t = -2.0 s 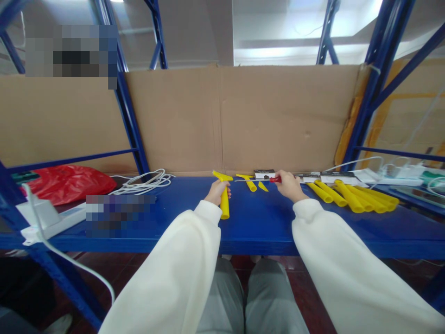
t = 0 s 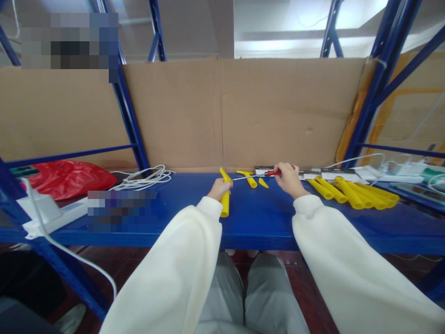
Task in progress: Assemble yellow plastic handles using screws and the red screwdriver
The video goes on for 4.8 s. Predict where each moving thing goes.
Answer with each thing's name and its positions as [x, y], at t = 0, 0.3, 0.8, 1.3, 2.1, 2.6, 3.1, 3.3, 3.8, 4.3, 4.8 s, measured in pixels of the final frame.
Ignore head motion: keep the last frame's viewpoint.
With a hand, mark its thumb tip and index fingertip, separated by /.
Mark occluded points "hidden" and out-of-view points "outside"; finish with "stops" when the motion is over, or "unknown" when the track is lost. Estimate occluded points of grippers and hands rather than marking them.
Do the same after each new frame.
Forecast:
right hand: [276, 174]/[272, 173] [276, 173]/[270, 170] [272, 174]/[275, 170] [281, 163]/[279, 166] [281, 167]/[285, 172] [284, 170]/[287, 172] [282, 170]/[284, 170] [282, 171]/[285, 168] [281, 170]/[282, 172] [280, 170]/[284, 169] [287, 166]/[285, 170]

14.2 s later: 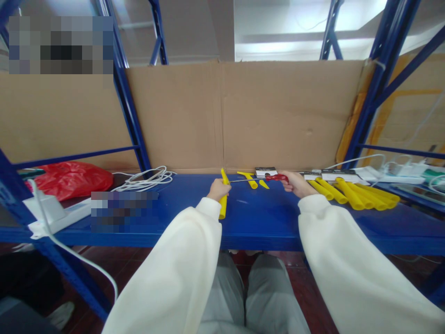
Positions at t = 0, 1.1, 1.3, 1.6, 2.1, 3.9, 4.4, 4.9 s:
red-handled screwdriver: [260, 179] [259, 188] [260, 192] [258, 195] [262, 195] stops
yellow T-shaped plastic handle: [225, 195] [224, 196] [224, 195] [226, 194] [233, 195] [232, 196] [233, 196] [241, 192]
left hand: [227, 188]/[230, 188] [228, 189]/[232, 189] [227, 189]/[231, 188] [232, 187]/[235, 185] [242, 190]/[245, 186] [240, 192]/[243, 190] [241, 192]/[244, 190] [252, 182]/[254, 183]
right hand: [276, 172]/[282, 175] [274, 197]/[273, 194] [276, 198]/[275, 195] [269, 200]/[270, 197] [255, 184]/[256, 184] unknown

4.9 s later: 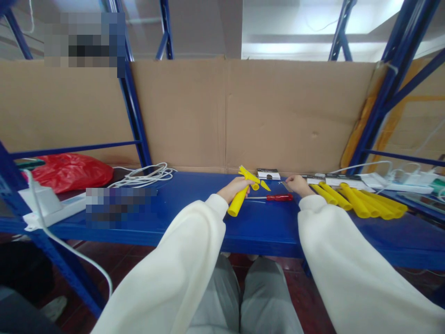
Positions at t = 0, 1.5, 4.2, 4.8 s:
yellow T-shaped plastic handle: [241, 193] [227, 188] hidden [231, 193]
left hand: [254, 183]/[255, 184] [234, 174]/[232, 176] unknown
right hand: [287, 184]/[283, 183] [271, 191]/[262, 191] unknown

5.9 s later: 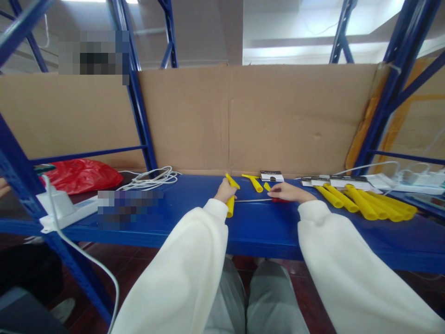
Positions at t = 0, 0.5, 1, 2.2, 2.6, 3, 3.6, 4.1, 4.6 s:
red-handled screwdriver: [263, 199] [260, 199] [263, 182] [262, 185] [262, 185] [262, 183] stops
right hand: [267, 193]/[266, 196] [271, 202]/[273, 200] [271, 188]/[276, 189] [271, 190]/[276, 191] [271, 191]/[275, 190] [275, 188]/[278, 187] [275, 189]/[278, 187] [278, 184]/[277, 183] [278, 185]/[276, 184]

